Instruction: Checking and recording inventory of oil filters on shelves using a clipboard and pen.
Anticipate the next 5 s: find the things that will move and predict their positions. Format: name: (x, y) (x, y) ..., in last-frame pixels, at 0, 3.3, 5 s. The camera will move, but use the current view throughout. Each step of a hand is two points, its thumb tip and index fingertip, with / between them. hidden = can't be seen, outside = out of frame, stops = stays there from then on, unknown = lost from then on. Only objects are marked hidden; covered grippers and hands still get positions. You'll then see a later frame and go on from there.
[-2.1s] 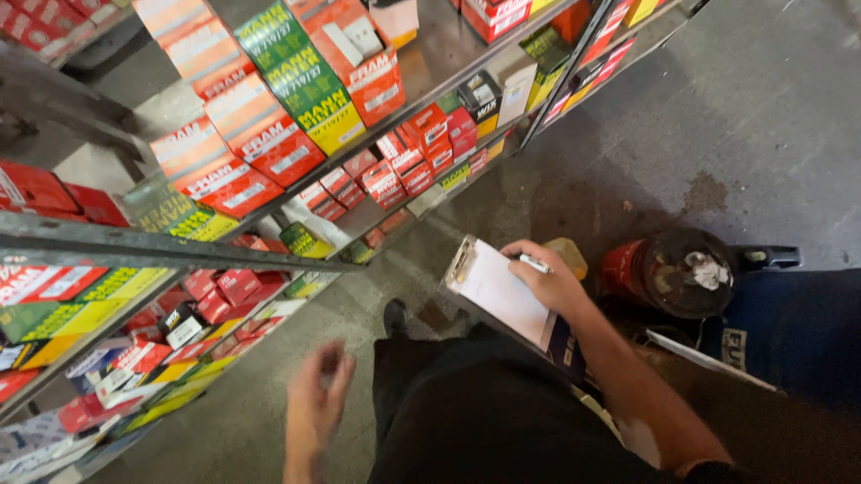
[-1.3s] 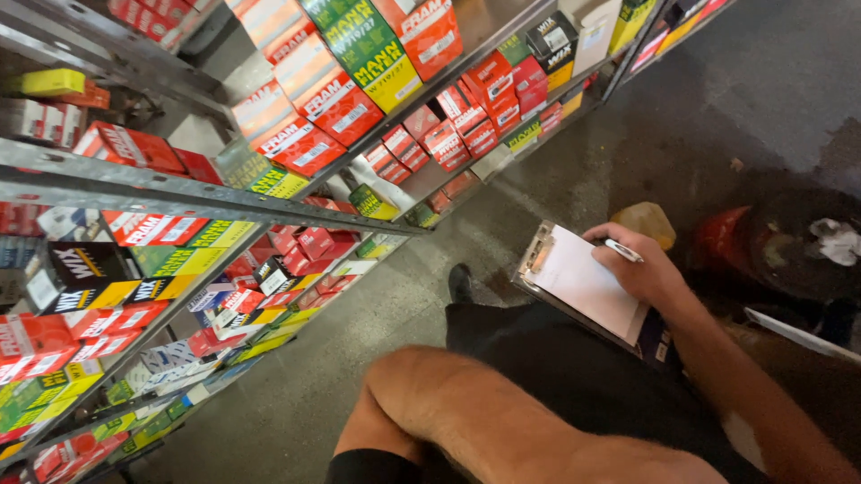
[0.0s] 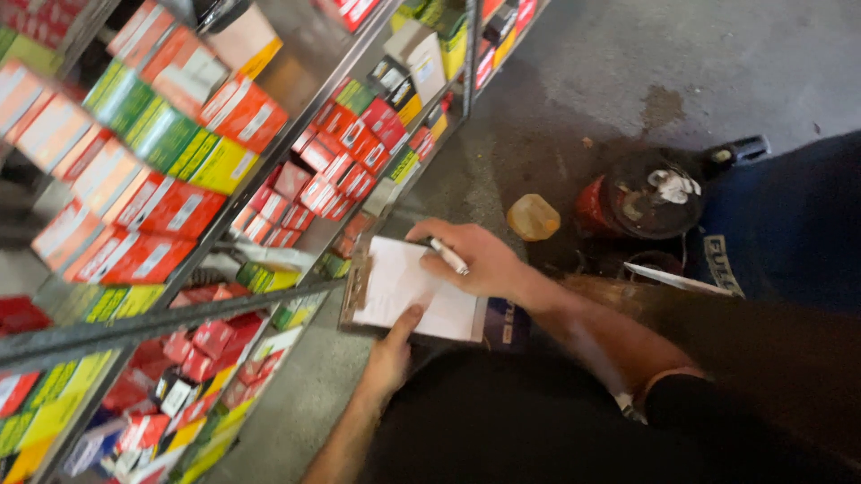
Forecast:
clipboard with paper and blue booklet: (424, 292) (377, 269) (378, 250)
white and black pen: (448, 255) outside hidden
left hand: (418, 297)/(408, 291) (398, 297)/(389, 293) (388, 271)/(369, 267)
right hand: (422, 255)/(408, 236) outside unknown

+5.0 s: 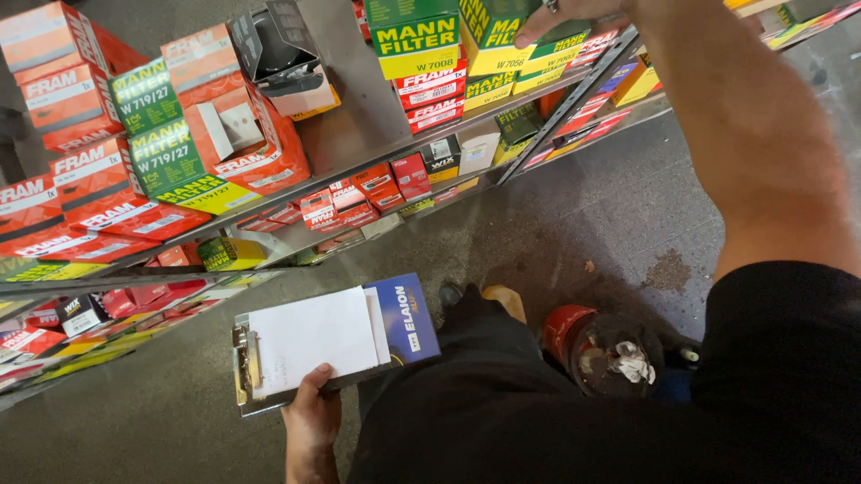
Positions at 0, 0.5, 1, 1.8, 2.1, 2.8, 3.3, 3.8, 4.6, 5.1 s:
clipboard with paper and blue booklet: (330, 342) (336, 345) (318, 350) (313, 371) (309, 374) (304, 379) (305, 377) (309, 372) (339, 318) (389, 322)
white and black pen: hidden hidden hidden (373, 116) (360, 121) (309, 37) (305, 44) (352, 127) (433, 269) (477, 264)
open black and yellow WIX filter box: (285, 60) (285, 60) (285, 60) (285, 60) (285, 99) (288, 93) (288, 93) (283, 128) stops
left hand: (326, 370)/(313, 353) (328, 374)/(301, 343) (312, 381)/(288, 346) (305, 403)/(285, 379) (303, 405)/(288, 379) (296, 411)/(272, 382) (297, 409)/(275, 379) (298, 403)/(277, 379) (342, 355)/(325, 331) (381, 356)/(383, 340)

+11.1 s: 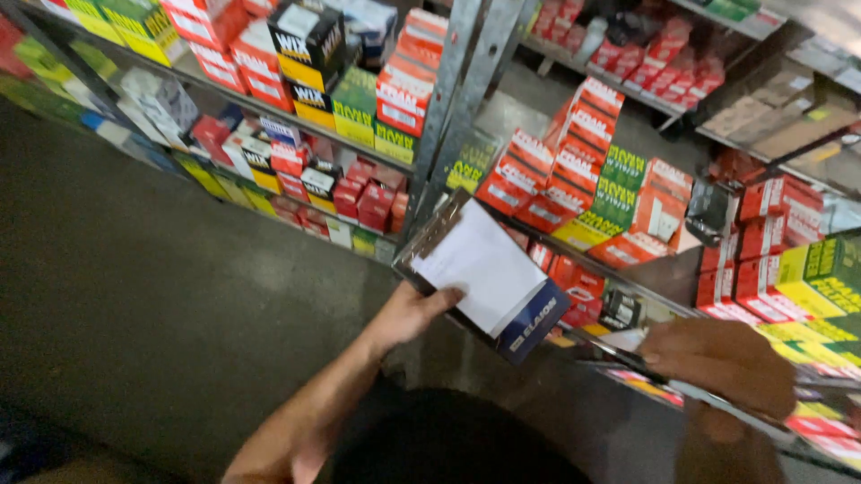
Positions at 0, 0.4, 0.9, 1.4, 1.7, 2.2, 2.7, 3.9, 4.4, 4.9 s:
clipboard with paper and blue booklet: (482, 273) (507, 297) (519, 312) (513, 323) (516, 326) (512, 325) (514, 328) (509, 329) stops
white and black pen: (673, 383) (615, 383) (576, 401) (569, 415) (572, 420) (573, 413) (579, 421) (582, 415) (589, 408) (584, 415)
left hand: (456, 292)/(462, 267) (482, 329)/(500, 300) (497, 367)/(520, 351) (493, 377)/(517, 363) (496, 380)/(521, 367) (490, 378)/(518, 360) (489, 384)/(519, 357) (487, 379)/(519, 359) (483, 379)/(513, 357) (480, 383)/(510, 362)
right hand: (708, 413)/(654, 361) (579, 396)/(570, 353) (507, 376)/(505, 367) (502, 387)/(498, 380) (505, 391)/(501, 386) (504, 384)/(503, 383) (510, 388)/(511, 389) (519, 381)/(522, 377) (526, 376)/(530, 369) (519, 383)/(523, 377)

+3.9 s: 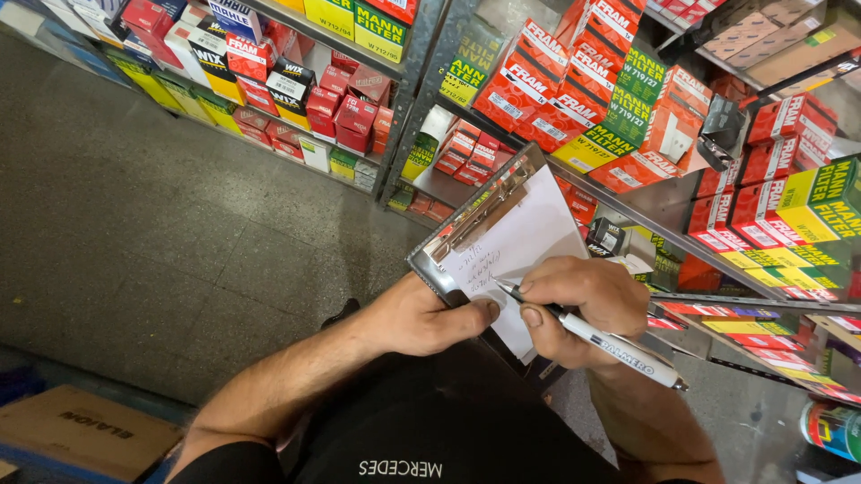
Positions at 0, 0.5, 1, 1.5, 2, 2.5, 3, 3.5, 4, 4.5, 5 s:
clipboard with paper and blue booklet: (511, 247) (509, 243) (509, 248) (472, 251) (450, 243) (488, 242) (485, 243) (485, 253) (503, 245) (461, 269) (591, 297)
white and black pen: (595, 336) (602, 328) (597, 335) (593, 320) (547, 318) (561, 314) (564, 318) (574, 320) (566, 329) (624, 346) (667, 400)
left hand: (485, 301)/(522, 279) (480, 301)/(515, 277) (477, 305)/(511, 283) (450, 282)/(461, 247) (430, 258)/(445, 225) (467, 284)/(492, 247) (465, 289)/(490, 246) (464, 281)/(488, 240) (482, 278)/(509, 234) (432, 290)/(431, 263) (553, 306)/(550, 266)
right hand: (526, 302)/(529, 298) (533, 297)/(538, 290) (525, 304)/(530, 298) (538, 296)/(538, 277) (505, 284)/(508, 264) (501, 277)/(505, 273) (507, 278)/(507, 279) (525, 281)/(529, 269) (515, 283)/(517, 278) (603, 309)/(588, 276) (658, 362)/(672, 359)

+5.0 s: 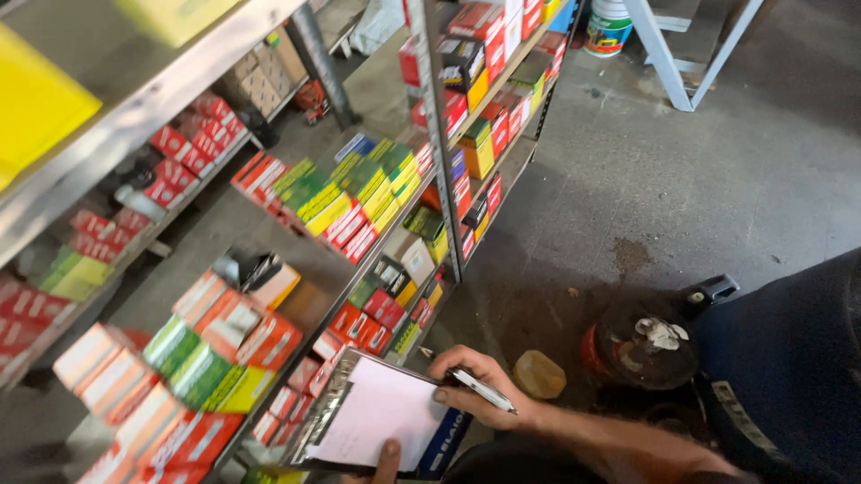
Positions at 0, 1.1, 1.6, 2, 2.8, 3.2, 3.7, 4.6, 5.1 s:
clipboard with paper and blue booklet: (383, 417) (512, 187) (552, 144) (621, 99) (663, 61) (643, 79) (602, 116) (612, 38) hidden
white and black pen: (478, 389) (589, 183) (617, 138) (678, 73) (714, 21) (671, 65) (605, 116) (642, 11) hidden
left hand: (403, 431)/(371, 410) (487, 195)/(504, 187) (528, 143)/(542, 142) (597, 115)/(606, 107) (645, 84)/(649, 76) (637, 84)/(642, 73) (618, 77)/(615, 72) outside unknown
right hand: (437, 394)/(435, 377) (562, 185)/(563, 170) (590, 140)/(592, 130) (654, 85)/(653, 76) (690, 40)/(689, 30) (665, 76)/(657, 70) (612, 129)/(599, 139) (622, 19)/(614, 27) (606, 68)/(589, 85)

